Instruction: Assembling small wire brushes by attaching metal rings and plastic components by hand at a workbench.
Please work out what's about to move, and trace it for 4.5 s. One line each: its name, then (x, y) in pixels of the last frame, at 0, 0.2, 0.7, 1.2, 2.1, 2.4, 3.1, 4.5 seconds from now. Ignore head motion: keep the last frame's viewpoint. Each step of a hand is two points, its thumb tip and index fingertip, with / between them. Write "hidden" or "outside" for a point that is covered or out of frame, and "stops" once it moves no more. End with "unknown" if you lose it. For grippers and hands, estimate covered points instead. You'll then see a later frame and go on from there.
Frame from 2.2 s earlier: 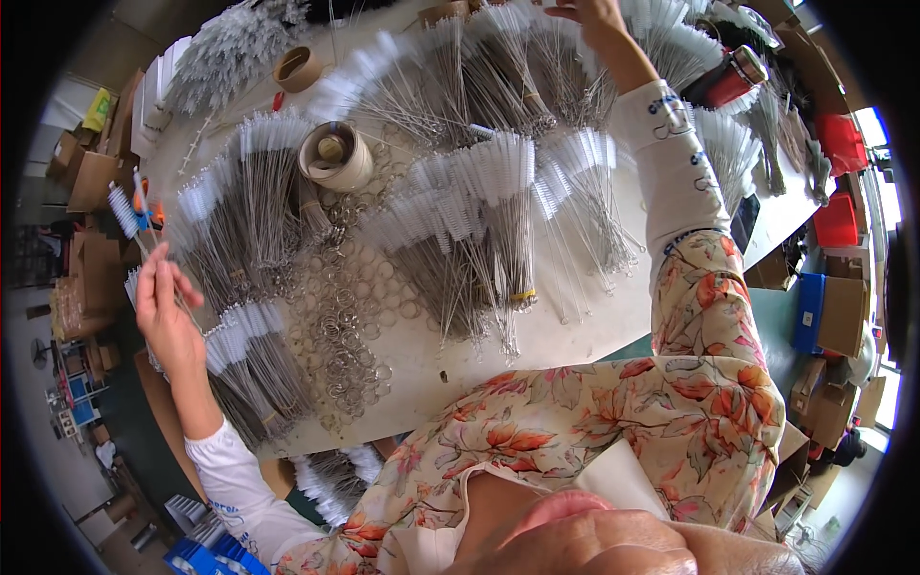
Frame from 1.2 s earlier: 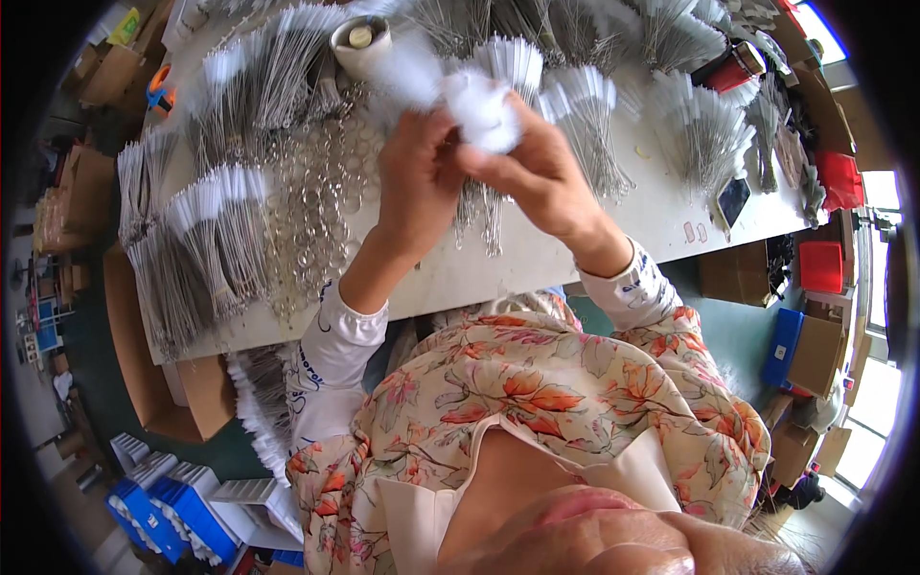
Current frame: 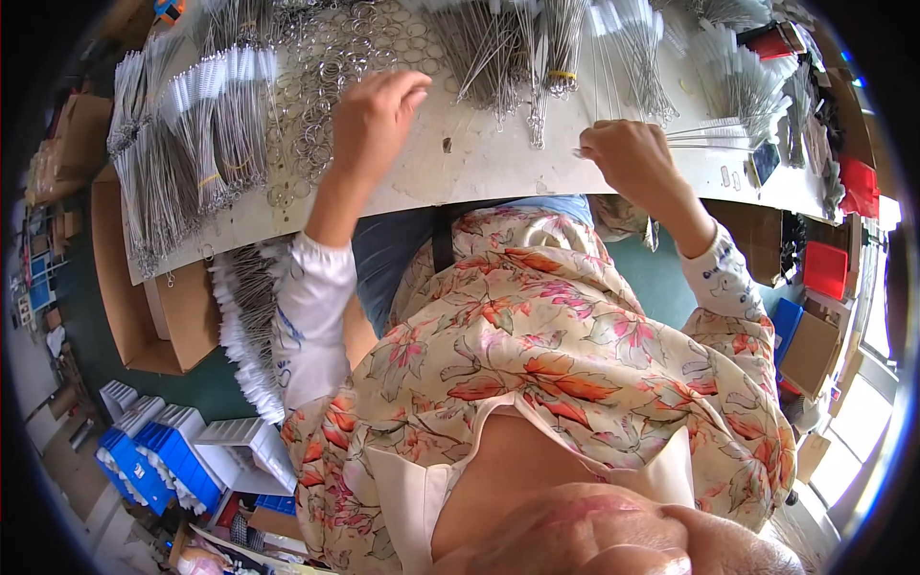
bunch of white-bristled wire brushes: (676, 139) (642, 165) (523, 140) (538, 155) (519, 160) (464, 119) (456, 123) (476, 167)
metal ring: hidden hidden (454, 97) (456, 125) (429, 135) (434, 107) (411, 97) hidden
left hand: (425, 90)/(425, 82) (450, 102)/(443, 89) (414, 96)/(438, 91) (434, 121)/(443, 105) (433, 153)/(437, 111) (420, 129)/(419, 84) (392, 116)/(403, 74) (277, 99)/(268, 110)
right hand: (591, 146)/(591, 142) (564, 160)/(561, 156) (464, 135)/(458, 128) (474, 170)/(467, 156) (453, 181)/(446, 167) (460, 101)/(444, 118) (431, 98)/(420, 118) outside

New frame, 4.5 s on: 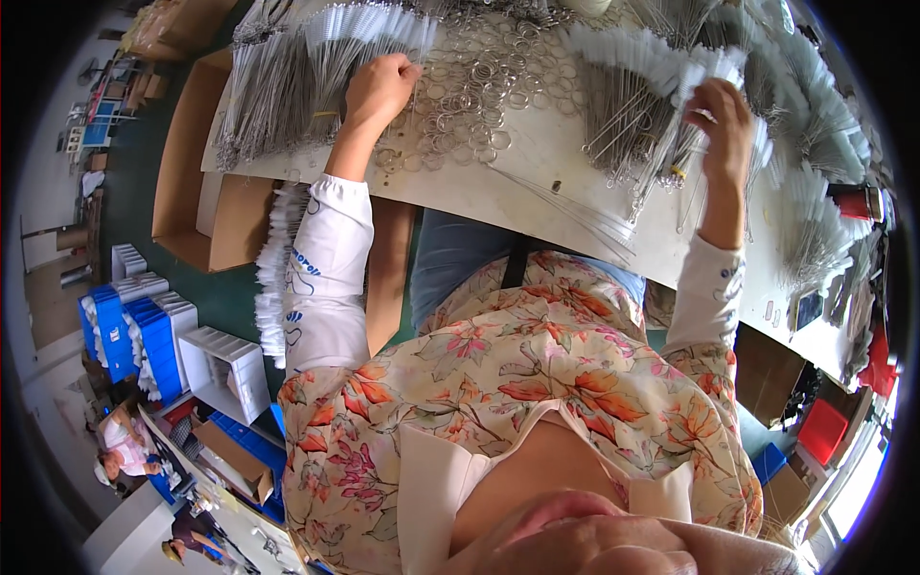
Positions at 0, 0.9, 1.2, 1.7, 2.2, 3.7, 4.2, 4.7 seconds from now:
bunch of white-bristled wire brushes: hidden hidden hidden hidden (725, 104) (738, 70) (638, 193) (772, 191)
left hand: (419, 69)/(405, 75) (276, 90)/(269, 92) (268, 92)/(267, 96) (240, 90)/(244, 88) (720, 107)/(732, 124) (728, 90)/(734, 107) (617, 230)/(633, 264) (702, 196)/(703, 198)
right hand: (713, 85)/(702, 76) (813, 164)/(802, 162) (750, 131)/(732, 130) (731, 95)/(721, 96) (747, 83)/(740, 87) (782, 200)/(782, 197) (713, 197)/(719, 198) (770, 189)/(752, 177)

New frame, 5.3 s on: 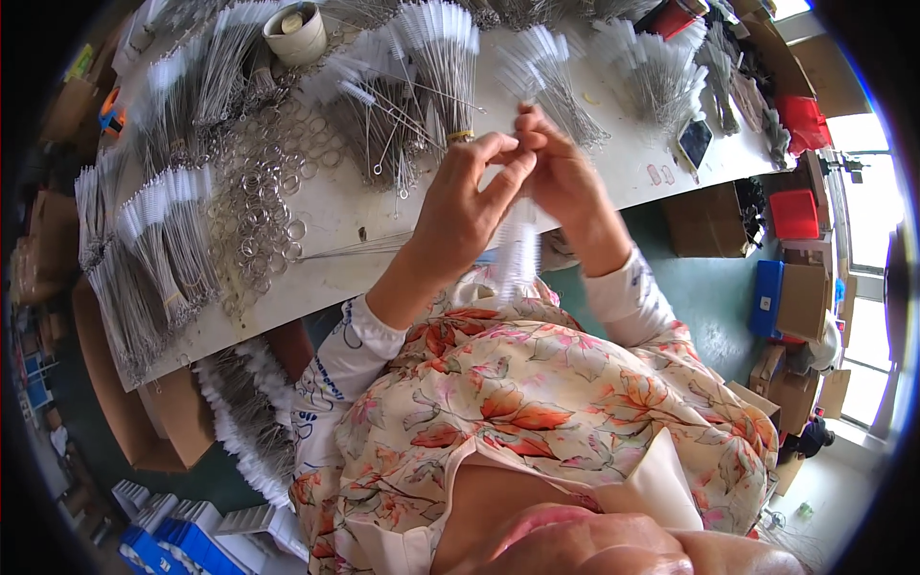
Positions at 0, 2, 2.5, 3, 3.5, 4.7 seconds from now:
bunch of white-bristled wire brushes: (374, 247) (342, 267) (290, 293) (273, 296) (275, 235) hidden
metal ring: hidden (301, 246) (275, 231) (256, 269) (256, 245) hidden
bunch of white-bristled wire brushes: (517, 208) (371, 262) (330, 248) (300, 275) (283, 217) hidden
left hand: (517, 186)/(530, 157) (298, 256)/(285, 221) (267, 242)/(259, 199) (239, 263)/(238, 252) (218, 235)/(244, 216) (277, 343)/(279, 311)
right hand: (546, 110)/(523, 109) (342, 250)/(339, 262) (306, 246)/(300, 240) (290, 253)/(276, 250) (292, 218)/(278, 204) (356, 274)/(349, 274)

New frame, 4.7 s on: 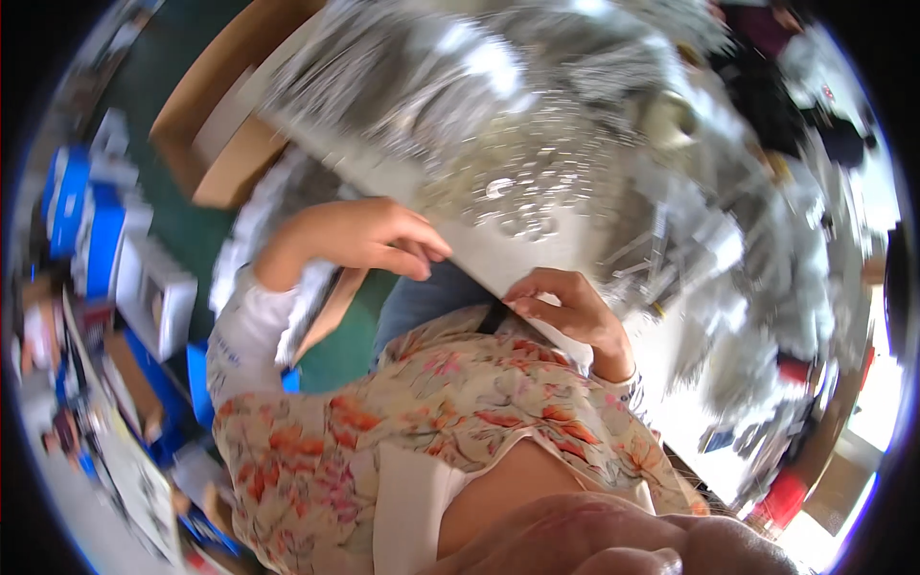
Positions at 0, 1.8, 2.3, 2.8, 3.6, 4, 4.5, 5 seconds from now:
bunch of white-bristled wire brushes: hidden hidden outside outside (713, 181) (660, 330) (706, 412) (623, 387)
left hand: (422, 275)/(443, 252) (579, 29)/(567, 30) outside (531, 6)/(535, 16) (699, 235)/(700, 232) (702, 326)/(710, 325) (589, 364)/(612, 356) (551, 303)/(560, 291)
right hand: (521, 304)/(514, 296) (713, 155)/(713, 162) (707, 131)/(712, 135) (816, 228)/(814, 224) (812, 284)/(800, 257) (726, 342)/(713, 313) (662, 379)/(662, 380) (597, 365)/(593, 365)

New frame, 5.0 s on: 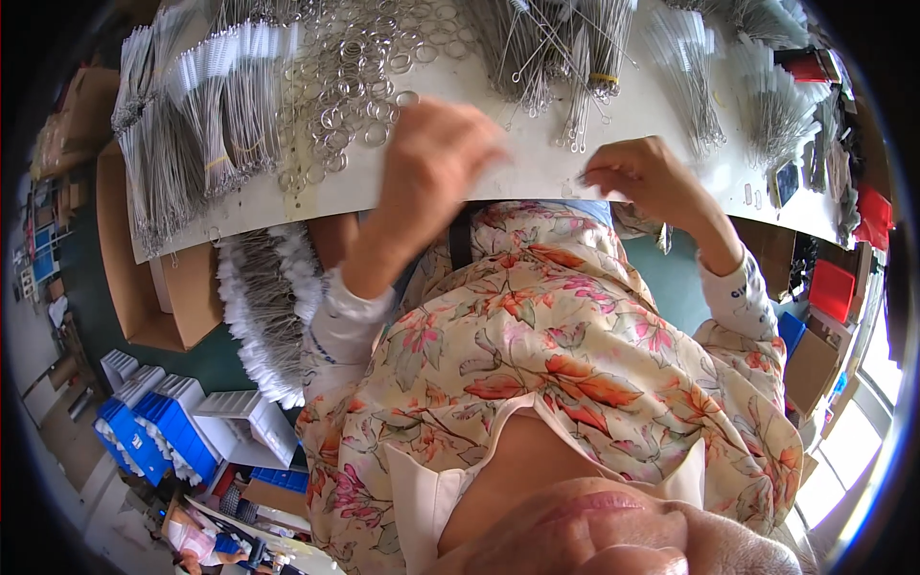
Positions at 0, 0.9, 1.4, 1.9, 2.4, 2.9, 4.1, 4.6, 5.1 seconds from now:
bunch of white-bristled wire brushes: (647, 184) (630, 140) (504, 145) (515, 137) (541, 158) (547, 151) (552, 131) stops
metal ring: hidden (476, 135) (448, 141) (465, 115) (466, 114) (428, 140) hidden hidden hidden
left hand: (492, 152)/(486, 133) (461, 129)/(463, 103) (450, 153)/(451, 109) (448, 129)/(452, 85) (452, 131)/(456, 87) (355, 70)/(348, 51) (170, 153)/(169, 160) (135, 160)/(135, 155) (154, 116)/(171, 107)
right hand: (600, 179)/(597, 182) (510, 185)/(496, 166) (512, 153)/(494, 154) (489, 116)/(471, 125) (493, 113)/(475, 122) (447, 147)/(444, 138) outside (698, 64)/(700, 63) (732, 66)/(730, 67)

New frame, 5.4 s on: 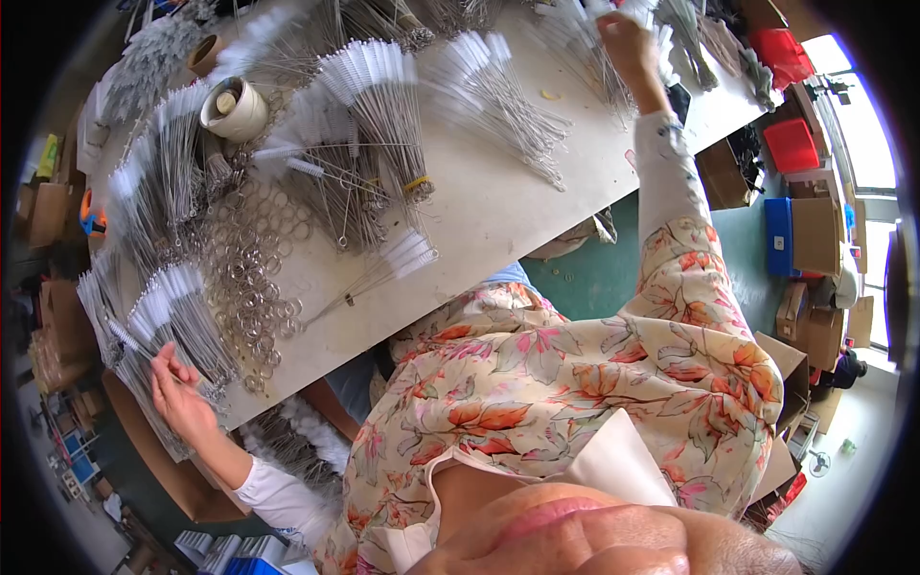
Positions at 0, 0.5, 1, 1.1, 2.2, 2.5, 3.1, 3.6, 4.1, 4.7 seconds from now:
bunch of white-bristled wire brushes: (371, 280) (371, 280) (371, 280) (371, 280) (371, 280) (354, 305) (364, 345) (337, 349) (316, 362) (321, 369)
metal ring: hidden hidden hidden hidden (299, 319) (291, 330) (297, 339) (282, 339) (271, 335) (275, 352)
bunch of white-bristled wire brushes: (141, 349) (302, 247) (418, 212) (444, 244) (552, 197) (393, 278) (364, 345) (331, 347) (332, 335) (306, 338)
left hand: (155, 354)/(168, 335) (334, 219)/(327, 198) (367, 300)/(263, 253) (444, 367)/(343, 227) (300, 318)/(291, 324) (292, 335)/(288, 336) (299, 350)/(285, 321) (278, 340)/(253, 323) (258, 336)/(264, 320) (267, 350)/(269, 336)
right hand: (607, 26)/(604, 23) (361, 229)/(324, 189) (385, 219)/(378, 229) (368, 299)/(360, 296) (483, 217)/(483, 213) (338, 330)/(334, 322) (326, 336)/(333, 338) (295, 342)/(298, 332) (309, 334)/(308, 333) (303, 343)/(302, 341)

